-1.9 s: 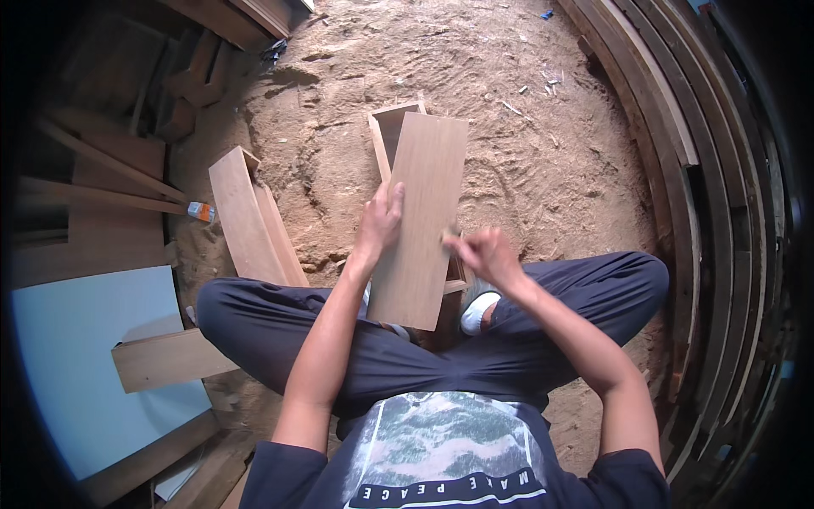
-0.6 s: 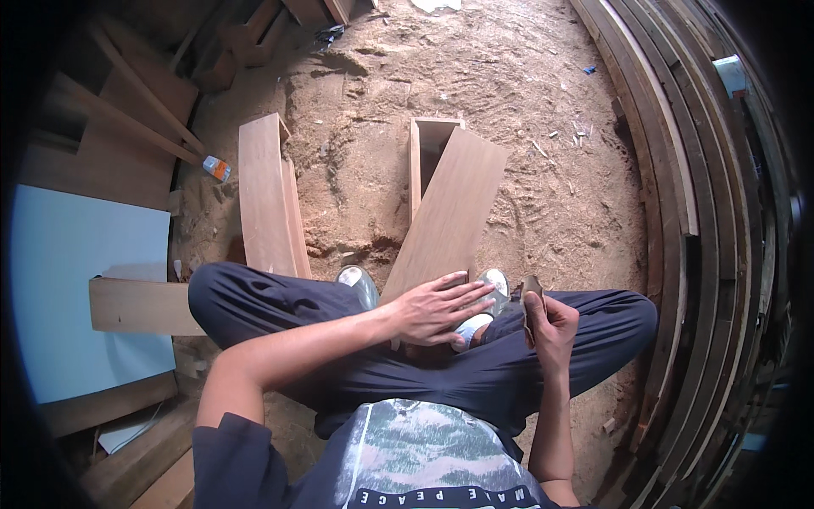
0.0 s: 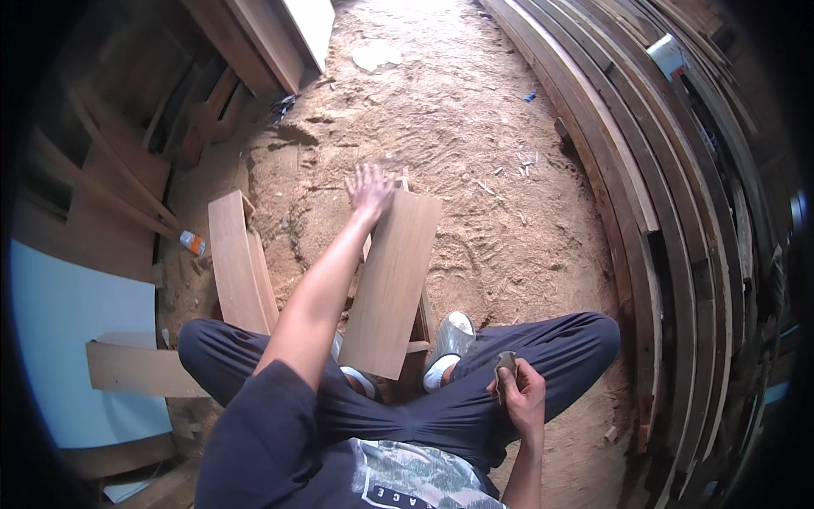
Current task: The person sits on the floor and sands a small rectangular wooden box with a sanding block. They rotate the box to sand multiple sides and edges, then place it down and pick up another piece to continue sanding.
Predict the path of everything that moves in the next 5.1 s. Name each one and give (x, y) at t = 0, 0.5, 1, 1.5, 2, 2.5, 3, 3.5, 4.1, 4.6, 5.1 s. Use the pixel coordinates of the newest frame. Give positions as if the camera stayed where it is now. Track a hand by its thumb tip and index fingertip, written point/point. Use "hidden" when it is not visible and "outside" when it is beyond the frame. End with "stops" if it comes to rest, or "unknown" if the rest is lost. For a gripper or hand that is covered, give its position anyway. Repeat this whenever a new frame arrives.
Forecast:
folded piece of sandpaper: (505, 370) (426, 329) (440, 241) (423, 219) (428, 205) (425, 194) (403, 196) (385, 226) (389, 192) (376, 234) (356, 324)
left hand: (393, 176)/(375, 161) (434, 236)/(426, 200) (401, 242)/(383, 208) (403, 356)/(371, 301) (386, 344)/(348, 298) (384, 338)/(350, 295) (391, 342)/(350, 303) (398, 341)/(356, 305) (397, 339)/(356, 303) (385, 329)/(361, 310) (301, 288)/(306, 285)
right hand: (501, 366)/(495, 373) (436, 337)/(436, 328) (437, 244)/(449, 241) (420, 213)/(435, 225) (424, 199)/(439, 215) (422, 190)/(435, 198) (401, 196)/(411, 193) (378, 221)/(396, 214) (382, 198)/(399, 195) (371, 232)/(386, 230) (359, 319)/(357, 305)

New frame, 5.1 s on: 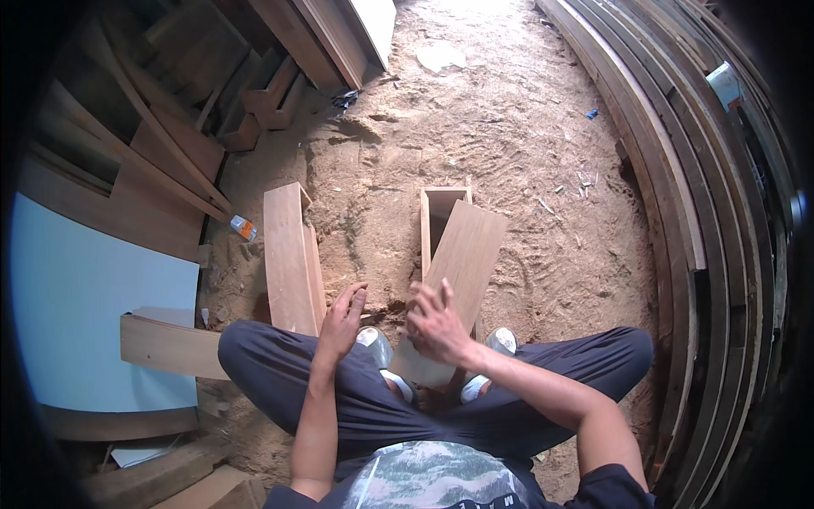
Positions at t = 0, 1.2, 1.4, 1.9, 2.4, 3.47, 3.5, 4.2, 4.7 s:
rectangular wooden drawer box: (458, 286) (439, 292) (450, 294) (439, 292) (444, 292) (450, 293) (449, 293) (478, 238) (463, 250)
folded piece of sandpaper: (410, 331) (464, 348) (477, 337) (485, 346) (494, 345) (491, 284) (489, 284) (516, 288) (466, 323)
left hand: (361, 291)/(364, 286) (440, 234)/(420, 212) (481, 297)/(489, 263) (487, 211)/(479, 189) (487, 203)/(467, 185) (443, 280)/(444, 275) (447, 284)/(443, 277) (456, 298)/(453, 258) (420, 265)/(413, 233)
right hand: (413, 326)/(414, 312) (467, 353)/(466, 341) (486, 344)/(483, 333) (492, 357)/(487, 341) (505, 351)/(503, 340) (479, 282)/(484, 280) (478, 281)/(482, 280) (492, 293)/(495, 264) (455, 325)/(465, 293)

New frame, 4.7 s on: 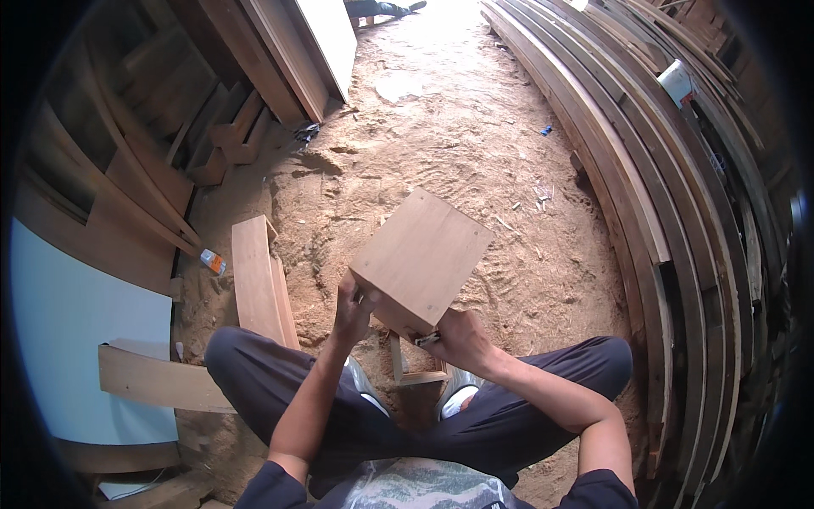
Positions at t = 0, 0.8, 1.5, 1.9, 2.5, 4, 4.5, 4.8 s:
rectangular wooden drawer box: (417, 270) (415, 273) (418, 259) (420, 260) (409, 242) (412, 232) stops
folded piece of sandpaper: (427, 338) (472, 306) (472, 252) (446, 273) (472, 203) (427, 216) (458, 179) (461, 182)
left hand: (376, 286)/(368, 258) (442, 293)/(455, 217) (386, 227)/(409, 184) (401, 214)/(429, 205) (394, 185)/(399, 187) (347, 181)/(379, 203) (341, 185)/(372, 196) (346, 181)/(376, 192)
right hand: (416, 341)/(423, 310) (484, 332)/(482, 305) (480, 291)/(463, 249) (464, 311)/(439, 266) (479, 228)/(465, 205) (450, 237)/(426, 219) (467, 204)/(448, 178) (469, 208)/(453, 186)

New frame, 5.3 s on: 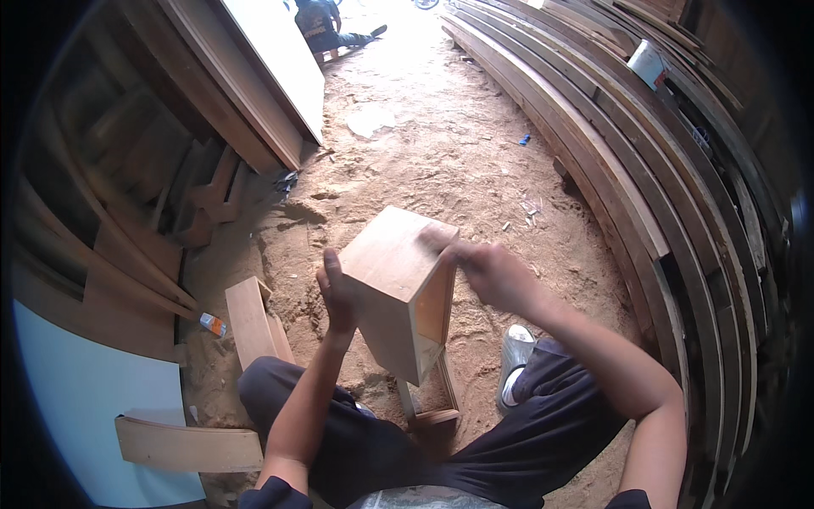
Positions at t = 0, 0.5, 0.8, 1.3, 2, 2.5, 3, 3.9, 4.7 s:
folded piece of sandpaper: (434, 238) (393, 285) (400, 285) (496, 270) (403, 265) (394, 253) (440, 231) (450, 231) (429, 241)
left hand: (323, 248)/(353, 254) (327, 246)/(343, 249) (329, 243)/(354, 248) (327, 236)/(366, 252) (325, 244)/(364, 254) (324, 258)/(361, 267) (333, 257)/(360, 284) (340, 241)/(377, 265) (339, 234)/(375, 257)
right hand: (452, 271)/(428, 243) (431, 309)/(393, 276) (426, 294)/(400, 273) (484, 275)/(481, 280) (416, 297)/(404, 267) (390, 316)/(390, 252) (418, 289)/(439, 212) (443, 246)/(444, 226) (415, 279)/(427, 239)

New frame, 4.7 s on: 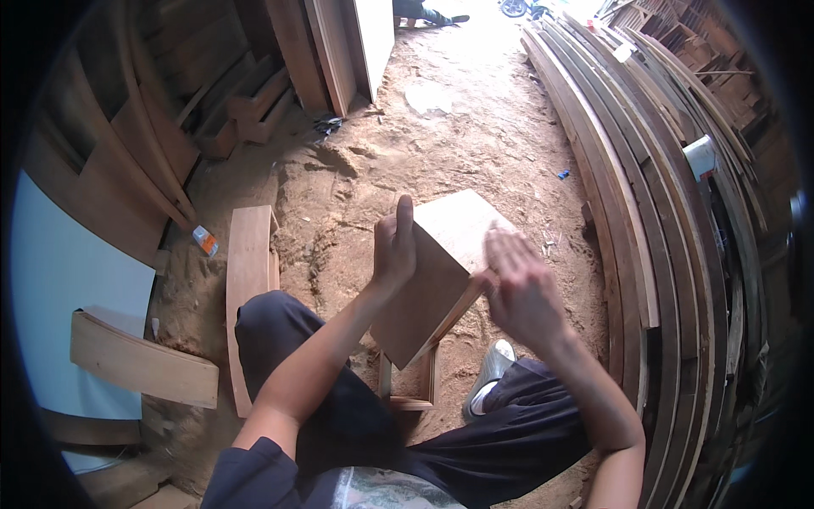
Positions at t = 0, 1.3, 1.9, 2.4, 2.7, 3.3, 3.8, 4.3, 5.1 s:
folded piece of sandpaper: (496, 237) (492, 224) (515, 231) (456, 239) (467, 230) (480, 224) (458, 230) (464, 233) (427, 255)
left hand: (401, 196)/(423, 231) (394, 192)/(415, 230) (400, 190)/(418, 229) (398, 196)/(417, 236) (391, 199)/(410, 237) (391, 197)/(415, 236) (389, 205)/(404, 245) (389, 202)/(435, 223) (393, 217)/(418, 245)
right hand: (475, 268)/(489, 234) (443, 287)/(486, 219) (479, 253)/(508, 218) (417, 341)/(453, 237) (425, 315)/(464, 222) (432, 276)/(474, 221) (424, 293)/(456, 227) (423, 293)/(460, 226) (413, 329)/(440, 235)

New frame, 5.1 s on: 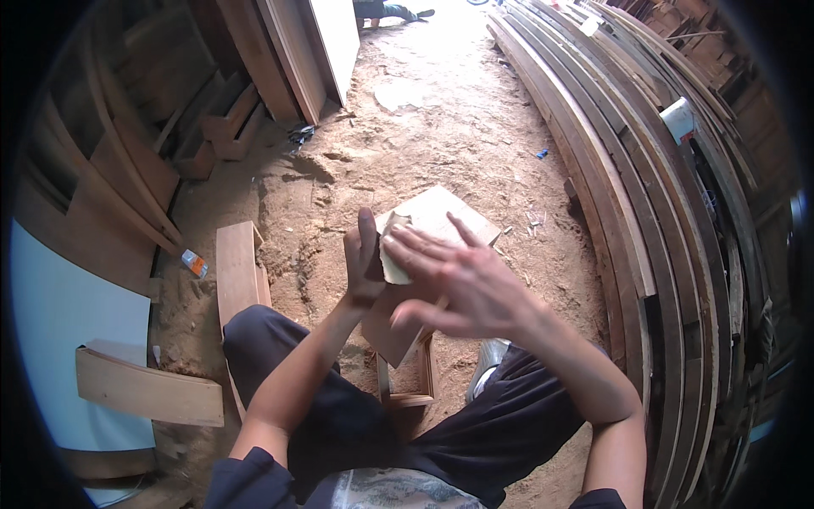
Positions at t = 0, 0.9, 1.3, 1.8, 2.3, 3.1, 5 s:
rectangular wooden drawer box: (420, 270) (416, 274) (407, 280) (407, 286) (408, 284) (414, 281) (416, 265)
folded piece of sandpaper: (396, 249) (441, 205) (411, 216) (393, 230) (414, 211) (404, 222) (397, 278)
left hand: (363, 217)/(393, 241) (369, 217)/(395, 242) (364, 234)/(386, 239) (346, 235)/(385, 237) (354, 235)/(375, 233) (365, 232)/(377, 230) (366, 237)/(366, 230)
right hand: (389, 324)/(408, 228) (425, 243)/(448, 201) (388, 284)/(407, 209) (397, 273)/(400, 216) (401, 253)/(414, 205) (423, 236)/(407, 209) (424, 302)/(391, 293)

